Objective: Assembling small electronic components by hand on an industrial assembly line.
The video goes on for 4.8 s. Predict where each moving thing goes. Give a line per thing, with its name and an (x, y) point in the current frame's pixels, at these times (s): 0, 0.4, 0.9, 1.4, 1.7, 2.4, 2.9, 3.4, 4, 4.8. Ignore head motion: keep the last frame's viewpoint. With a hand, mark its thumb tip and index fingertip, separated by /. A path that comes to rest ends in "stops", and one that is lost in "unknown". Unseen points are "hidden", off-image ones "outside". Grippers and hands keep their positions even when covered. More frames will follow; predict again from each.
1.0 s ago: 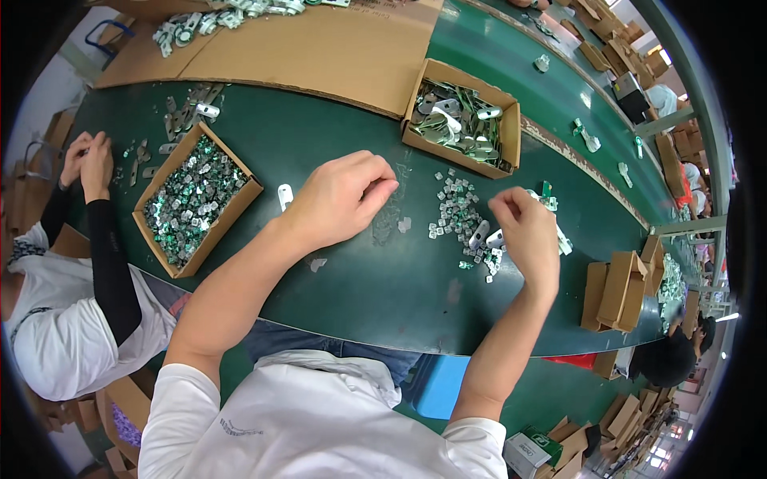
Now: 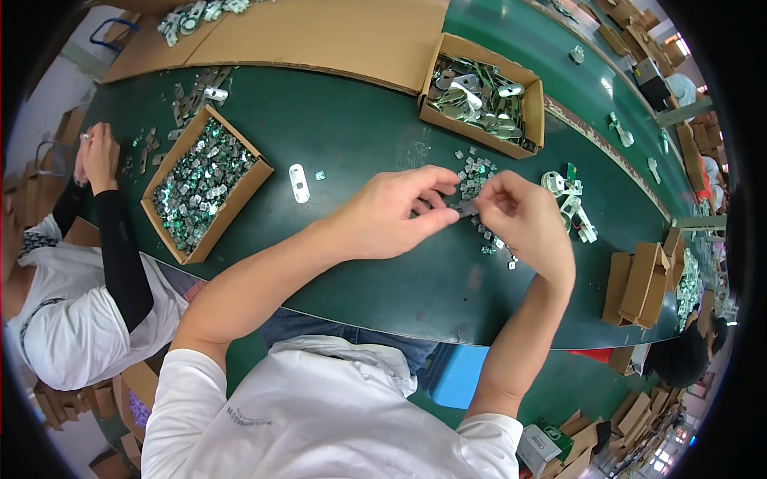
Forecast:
oval silver cover plate: (465, 208) (422, 170) (428, 171) (422, 171) (425, 172) (436, 170) (429, 184) (433, 184) (440, 168) (416, 153)
small square button piece: hidden hidden (468, 168) (440, 175) (437, 176) hidden hidden hidden hidden hidden
pale green plastic housing with circuit board: (558, 186) (558, 186) (558, 186) (558, 186) (558, 186) (558, 186) (554, 186) (615, 165) (459, 185) (427, 180)
left hand: (446, 209)/(453, 189) (417, 169)/(427, 163) (420, 173)/(428, 176) (422, 159)/(425, 151) (424, 178)/(427, 164) (423, 172)/(432, 168) (428, 181)/(428, 181) (429, 182)/(430, 183) (427, 169)/(433, 168) (413, 150)/(415, 153)
right hand: (488, 203)/(490, 199) (466, 208)/(468, 198) (471, 183)/(473, 175) (456, 165)/(448, 163) (451, 169)/(444, 165) (436, 172)/(447, 155) (547, 190)/(559, 171) (628, 179)/(626, 166) (477, 198)/(473, 150) (432, 177)/(441, 163)

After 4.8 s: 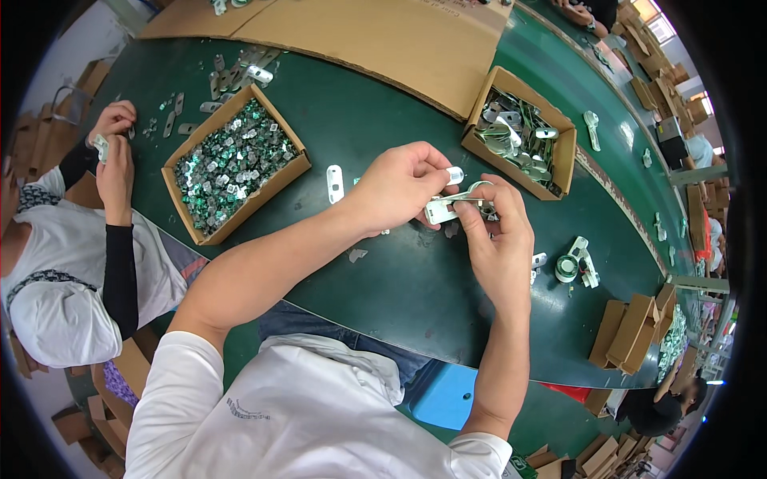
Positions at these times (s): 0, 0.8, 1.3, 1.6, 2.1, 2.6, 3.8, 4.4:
oval silver cover plate: (451, 176) (460, 191) hidden hidden hidden hidden (477, 167) (616, 158)
pale green plastic housing with circuit board: (461, 206) (497, 207) (480, 204) (477, 205) (469, 212) (477, 194) (496, 172) (615, 168)
left hand: (451, 174)/(451, 177) (459, 184)/(460, 188) (463, 167)/(473, 197) (468, 171)/(475, 198) (472, 189)/(475, 210) (466, 181)/(469, 193) (461, 182)/(463, 132) (451, 185)/(466, 150)
right hand: (466, 204)/(476, 192) (519, 187)/(520, 189) (503, 188)/(513, 186) (497, 189)/(509, 185) (484, 189)/(501, 183) (493, 186)/(496, 172) (497, 199)/(522, 182) (624, 179)/(621, 182)

